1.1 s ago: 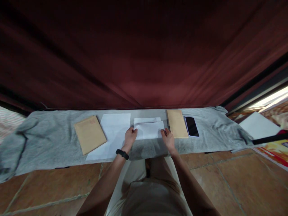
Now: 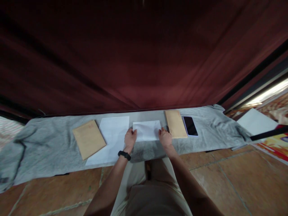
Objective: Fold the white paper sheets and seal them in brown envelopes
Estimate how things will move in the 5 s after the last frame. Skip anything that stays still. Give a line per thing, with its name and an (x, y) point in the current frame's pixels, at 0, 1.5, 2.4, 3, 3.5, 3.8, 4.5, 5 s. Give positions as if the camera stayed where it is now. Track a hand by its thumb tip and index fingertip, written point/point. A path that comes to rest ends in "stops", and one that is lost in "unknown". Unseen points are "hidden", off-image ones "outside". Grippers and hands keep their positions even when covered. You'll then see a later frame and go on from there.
left hand: (135, 131)/(135, 132) (136, 133)/(136, 133) (136, 134)/(133, 129) (149, 135)/(147, 128) (146, 137)/(146, 129) (147, 135)/(146, 128) (152, 129)/(148, 123) (144, 130)/(139, 124)
right hand: (161, 131)/(162, 131) (151, 137)/(151, 130) (151, 137)/(151, 130) (151, 137)/(151, 131) (146, 130)/(145, 125) (149, 130)/(149, 125) (154, 132)/(153, 125) (153, 132)/(153, 125)

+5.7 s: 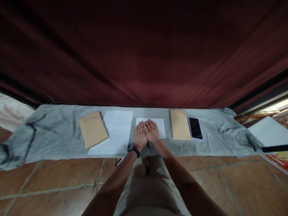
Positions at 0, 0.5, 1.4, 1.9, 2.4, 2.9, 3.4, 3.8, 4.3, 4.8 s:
left hand: (145, 131)/(145, 123) (148, 130)/(145, 123) (152, 127)/(150, 120) (147, 128)/(144, 121) (149, 135)/(147, 127) (145, 136)/(141, 128) (145, 137)/(141, 128) (143, 136)/(142, 128) (150, 146)/(151, 136) (150, 150)/(155, 143)
right hand: (146, 127)/(146, 122) (153, 128)/(155, 121) (157, 129)/(158, 122) (157, 129)/(158, 122) (156, 128)/(158, 122) (157, 127)/(158, 121) (155, 119)/(155, 117) (157, 121)/(159, 122) (160, 139)/(159, 140) (159, 139)/(158, 140)

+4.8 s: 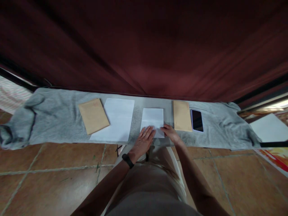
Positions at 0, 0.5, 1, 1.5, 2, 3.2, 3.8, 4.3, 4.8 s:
left hand: (151, 139)/(155, 132) (149, 138)/(155, 132) (154, 146)/(156, 137) (155, 146)/(157, 135) (156, 146)/(156, 135) (150, 124)/(146, 115) (155, 119)/(150, 111) (151, 118)/(146, 110) (152, 131)/(151, 122)
right hand: (160, 129)/(159, 130) (163, 126)/(161, 123) (146, 127)/(141, 123) (147, 116)/(146, 110) (153, 127)/(151, 121) (158, 132)/(156, 125) stops

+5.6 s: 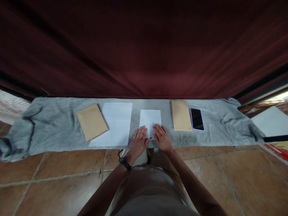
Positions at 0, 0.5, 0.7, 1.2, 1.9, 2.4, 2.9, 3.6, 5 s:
left hand: (149, 139)/(147, 130) (148, 141)/(149, 131) (149, 141)/(149, 131) (149, 142)/(149, 131) (149, 143)/(148, 132) (158, 135)/(156, 126) (155, 135)/(153, 125) (153, 136)/(152, 126) (147, 136)/(142, 126)
right hand: (155, 135)/(152, 129) (155, 139)/(154, 131) (158, 140)/(157, 130) (153, 142)/(151, 133) (157, 143)/(156, 133) (157, 143)/(157, 134) (157, 144)/(157, 134) (156, 136)/(154, 129) (159, 132)/(159, 124)

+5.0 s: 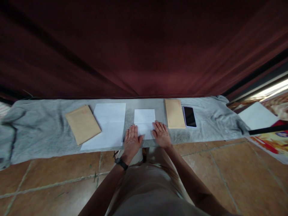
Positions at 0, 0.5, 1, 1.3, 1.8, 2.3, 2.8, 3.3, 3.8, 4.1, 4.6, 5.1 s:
left hand: (142, 136)/(137, 127) (141, 137)/(136, 127) (141, 137)/(136, 127) (141, 137)/(136, 128) (141, 137)/(136, 128) (141, 137)/(136, 128) (141, 137)/(136, 127) (147, 125)/(144, 117) (140, 125)/(137, 118) (137, 123)/(134, 119) (138, 120)/(136, 117) (137, 121)/(136, 116)
right hand: (153, 132)/(153, 123) (153, 131)/(152, 123) (149, 124)/(147, 118) (149, 119)/(149, 114) (151, 119)/(151, 113) (157, 122)/(158, 114) (149, 133)/(147, 126) (149, 133)/(147, 126) (149, 133)/(147, 126) (149, 133)/(147, 126) (139, 141)/(142, 125) (158, 126)/(153, 123)

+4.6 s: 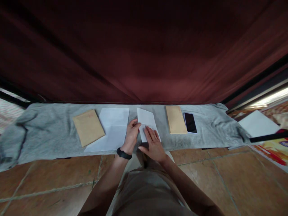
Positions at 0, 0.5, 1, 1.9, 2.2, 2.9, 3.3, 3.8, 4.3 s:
folded white paper sheet: (148, 125) (151, 127) (151, 134) (152, 134) (151, 134) (151, 134) (150, 130) stops
left hand: (141, 124)/(140, 121) (141, 125)/(140, 120) (158, 141)/(158, 132) (157, 132)/(158, 126) (162, 141)/(162, 133) (152, 151)/(160, 143) (148, 146)/(157, 139) (151, 147)/(155, 141) (149, 147)/(153, 139)
right hand: (142, 144)/(145, 129) (160, 130)/(155, 127) (159, 139)/(157, 139) (161, 142)/(161, 142) (163, 140)/(161, 141) (163, 139)/(160, 141) (165, 137)/(163, 136) (153, 140)/(151, 133) (161, 141)/(161, 132)

